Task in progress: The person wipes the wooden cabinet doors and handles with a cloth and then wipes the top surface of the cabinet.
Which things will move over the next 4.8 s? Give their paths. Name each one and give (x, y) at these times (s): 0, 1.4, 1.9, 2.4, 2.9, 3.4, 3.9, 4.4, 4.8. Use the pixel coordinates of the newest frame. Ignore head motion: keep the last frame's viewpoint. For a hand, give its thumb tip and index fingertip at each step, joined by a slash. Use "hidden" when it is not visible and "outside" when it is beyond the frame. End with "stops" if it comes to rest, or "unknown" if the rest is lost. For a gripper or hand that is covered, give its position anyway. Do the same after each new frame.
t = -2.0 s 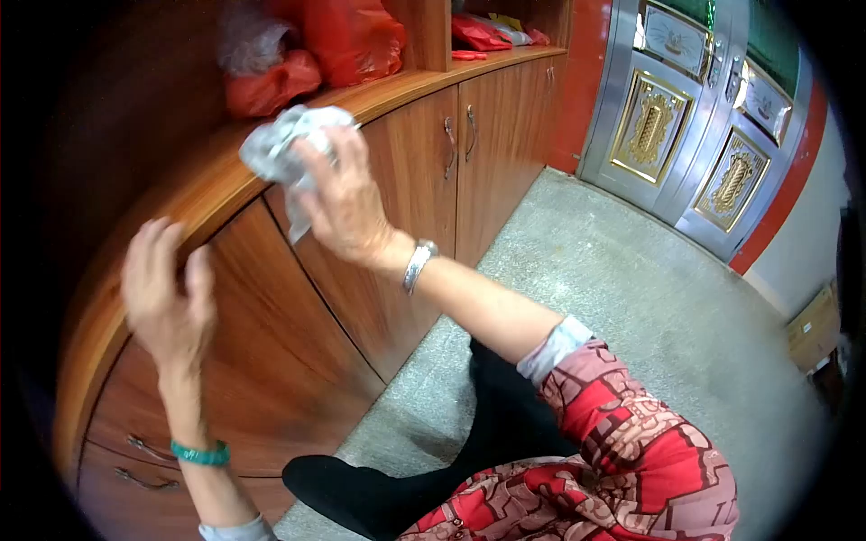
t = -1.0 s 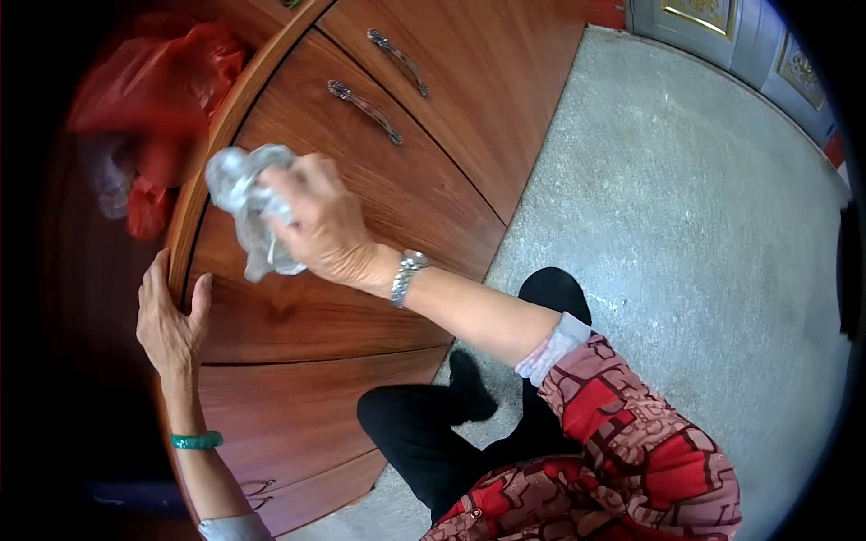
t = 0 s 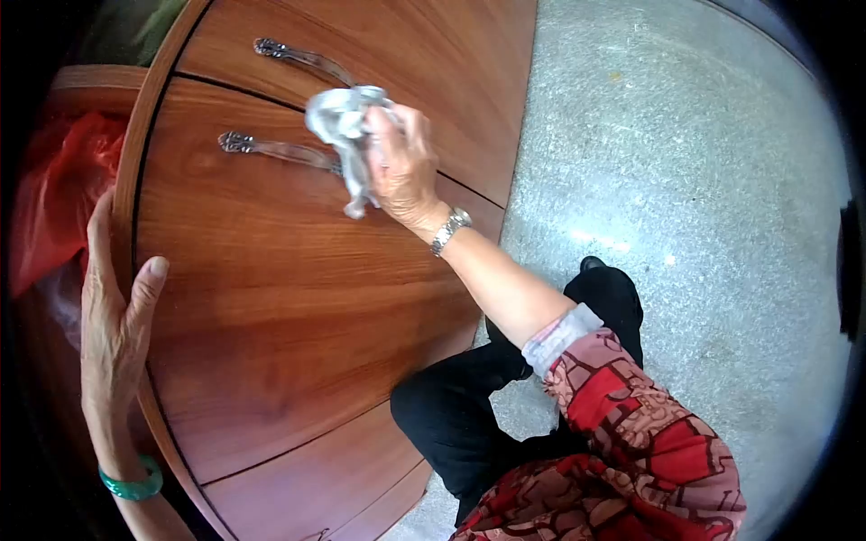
white cleaning cloth: (346, 133) (409, 81) (448, 60) outside (491, 101) (351, 155) (478, 221) (361, 189) (360, 195)
left hand: (154, 253)/(113, 186) (162, 203)/(126, 144) (165, 204)/(124, 158) (166, 199)/(127, 156) (154, 201)/(125, 159) (161, 206)/(128, 162) (156, 202)/(124, 166) (168, 192)/(137, 151) (169, 195)/(137, 158)
right hand: (364, 137)/(369, 116) (402, 80)/(413, 44) (441, 62)/(453, 43) (366, 0)/outside (486, 92)/(490, 80) (348, 195)/(353, 143) (474, 210)/(485, 201) (358, 207)/(370, 162) (345, 223)/(370, 180)

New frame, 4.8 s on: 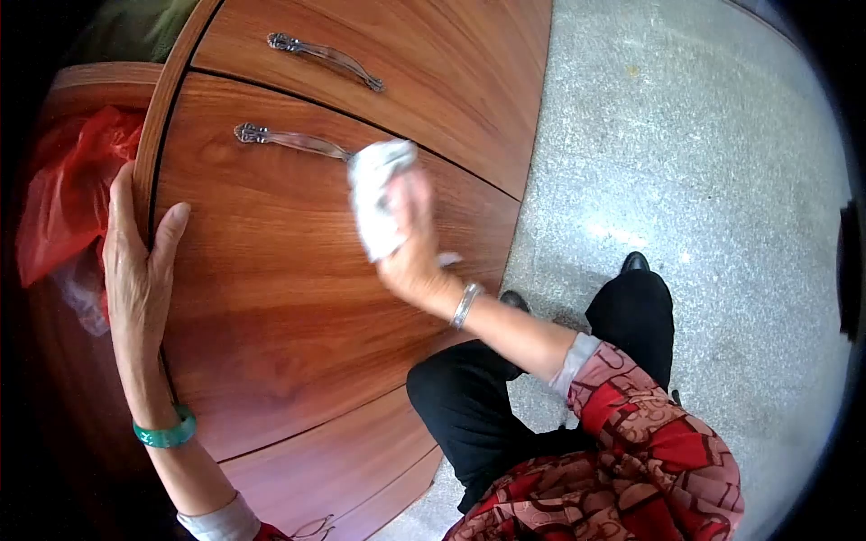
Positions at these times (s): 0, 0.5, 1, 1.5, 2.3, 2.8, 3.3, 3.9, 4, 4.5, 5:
white cleaning cloth: (377, 193) (428, 162) (315, 112) (281, 51) (319, 164) (200, 248) (438, 232) (414, 231) (451, 265) (526, 214) (463, 288)
left hand: (174, 201)/(138, 162) (176, 200)/(137, 160) (177, 202)/(133, 161) (175, 203)/(129, 163) (172, 206)/(130, 164) (173, 206)/(130, 163) (168, 206)/(128, 168) (171, 205)/(132, 170) (171, 205)/(130, 170) (387, 323)/(366, 296) (441, 271)/(484, 249)
right hand: (361, 222)/(388, 178) (423, 178)/(440, 144) (331, 135)/(319, 100) (298, 63)/(286, 19) (345, 176)/(321, 141) (237, 276)/(186, 229) (433, 239)/(445, 193) (417, 252)/(419, 216) (444, 261)/(456, 232) (520, 214)/(523, 185) (498, 309)/(456, 284)

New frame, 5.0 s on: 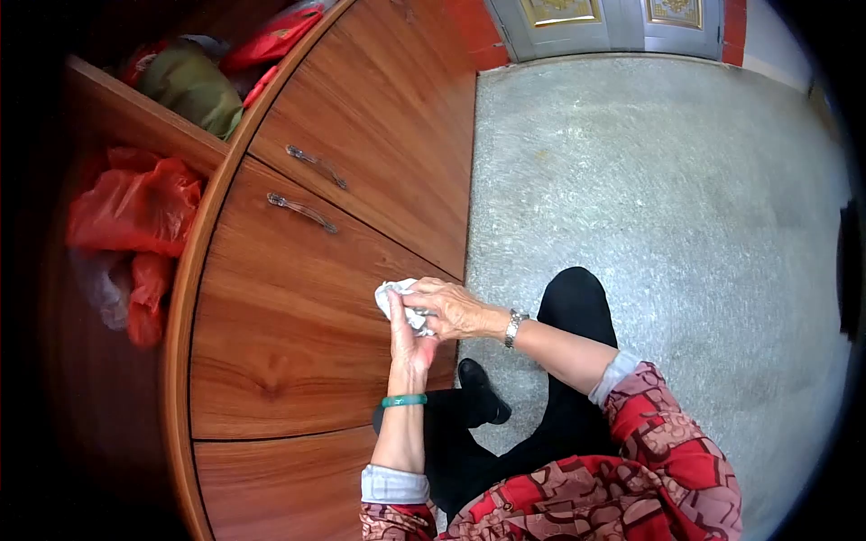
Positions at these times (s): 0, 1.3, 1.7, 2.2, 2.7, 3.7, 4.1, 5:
white cleaning cloth: (403, 303) (422, 304) (421, 305) (422, 302) (420, 304) (348, 270) (189, 295) (215, 402)
left hand: (387, 289)/(416, 281) (383, 453)/(422, 399) (384, 462)/(429, 398) (417, 441)/(458, 362) (398, 472)/(456, 379) (189, 397)/(159, 387) (177, 396)/(153, 395) (170, 400)/(152, 395)
right hand: (431, 316)/(397, 297) (425, 297)/(424, 292) (422, 293)/(422, 291) (422, 296)/(421, 288) (423, 294)/(421, 286) (358, 264)/(354, 239) (209, 321)/(179, 292) (238, 424)/(215, 427)

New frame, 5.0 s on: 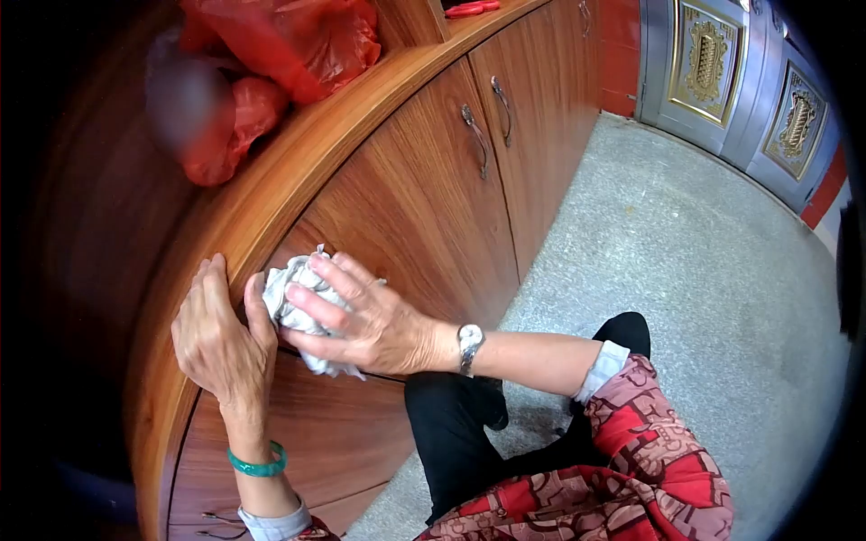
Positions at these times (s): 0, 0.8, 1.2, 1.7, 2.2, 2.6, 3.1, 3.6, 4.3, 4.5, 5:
white cleaning cloth: (306, 300) (341, 298) (455, 234) (439, 262) (386, 237) (455, 276) (331, 290) (439, 257) (459, 259) (385, 255) (477, 317)
left hand: (247, 273)/(215, 255) (256, 267)/(216, 250) (256, 265)/(215, 254) (251, 269)/(208, 256) (250, 274)/(208, 258) (242, 275)/(200, 259) (255, 262)/(218, 246) (254, 259)/(212, 246) (252, 254)/(206, 244) (282, 254)/(218, 244) (277, 260)/(212, 250)
right hand: (320, 337)/(294, 331) (364, 321)/(342, 317) (443, 247)/(471, 204) (433, 275)/(441, 245) (384, 276)/(381, 230) (448, 287)/(459, 257) (340, 327)/(323, 313) (437, 267)/(445, 236) (452, 266)/(467, 235) (380, 296)/(372, 259) (480, 305)/(480, 290)

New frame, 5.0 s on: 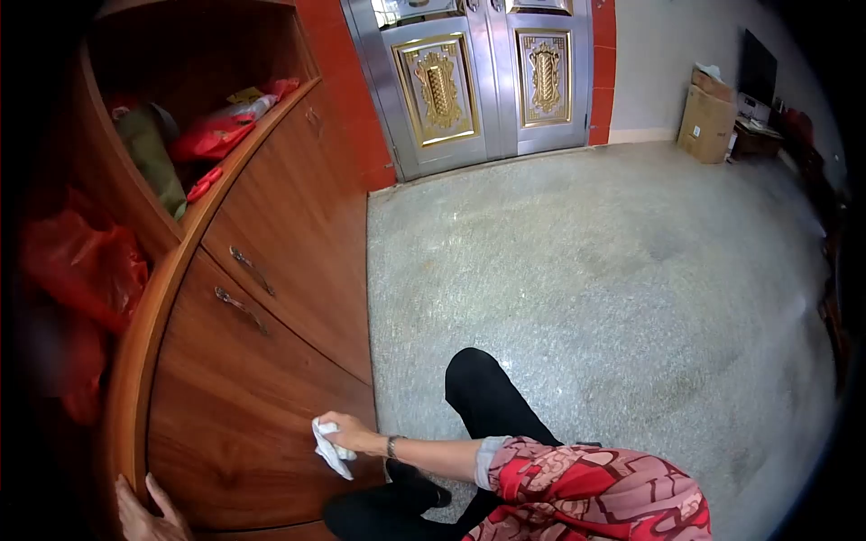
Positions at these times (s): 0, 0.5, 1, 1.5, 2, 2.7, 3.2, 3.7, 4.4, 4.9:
white cleaning cloth: (330, 444) (412, 455) (398, 448) (404, 453) (409, 449) (409, 450) (403, 451) stops
left hand: (148, 470)/(117, 475) (139, 475)/(118, 480) (133, 480)/(114, 476) (138, 487)/(117, 480) (142, 490)/(117, 479) (141, 488)/(116, 478) stops
right hand: (324, 434)/(319, 422) (401, 442)/(403, 452) (395, 433)/(386, 445) (399, 437)/(389, 452) (402, 438)/(397, 449) (402, 435)/(397, 449) stops

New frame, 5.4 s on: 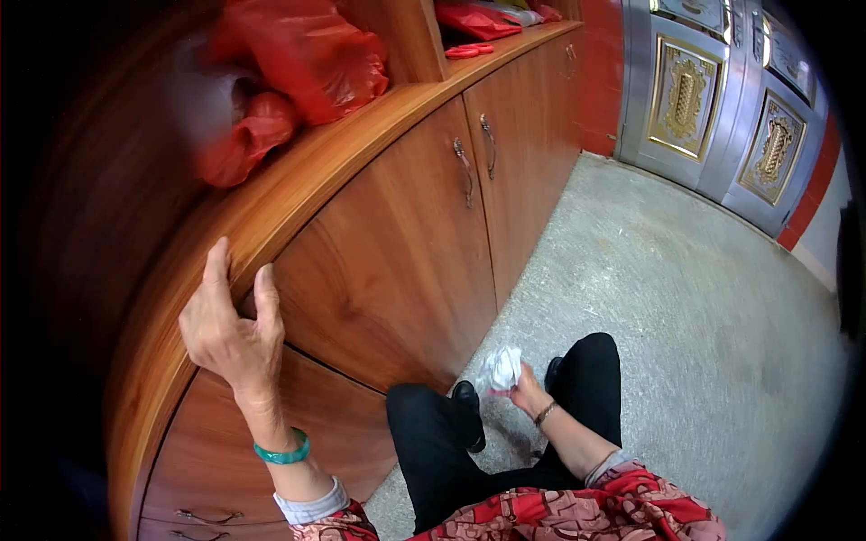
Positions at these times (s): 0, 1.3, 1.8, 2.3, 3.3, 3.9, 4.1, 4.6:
white cleaning cloth: (503, 367) (204, 310) (228, 282) (250, 243) (126, 421) (119, 511) (124, 509) outside
left hand: (257, 267)/(224, 244) (129, 428)/(123, 419) (130, 435)/(132, 433) (130, 437)/(133, 441) (136, 423)/(124, 413) (125, 505)/(117, 505) (149, 513)/(134, 512) outside
right hand: (509, 352)/(493, 356) (177, 306)/(196, 263) (203, 255)/(213, 237) (225, 215)/(230, 200) (130, 364)/(129, 352) (140, 385)/(136, 360) (135, 380)/(131, 355) (122, 451)/(124, 436)

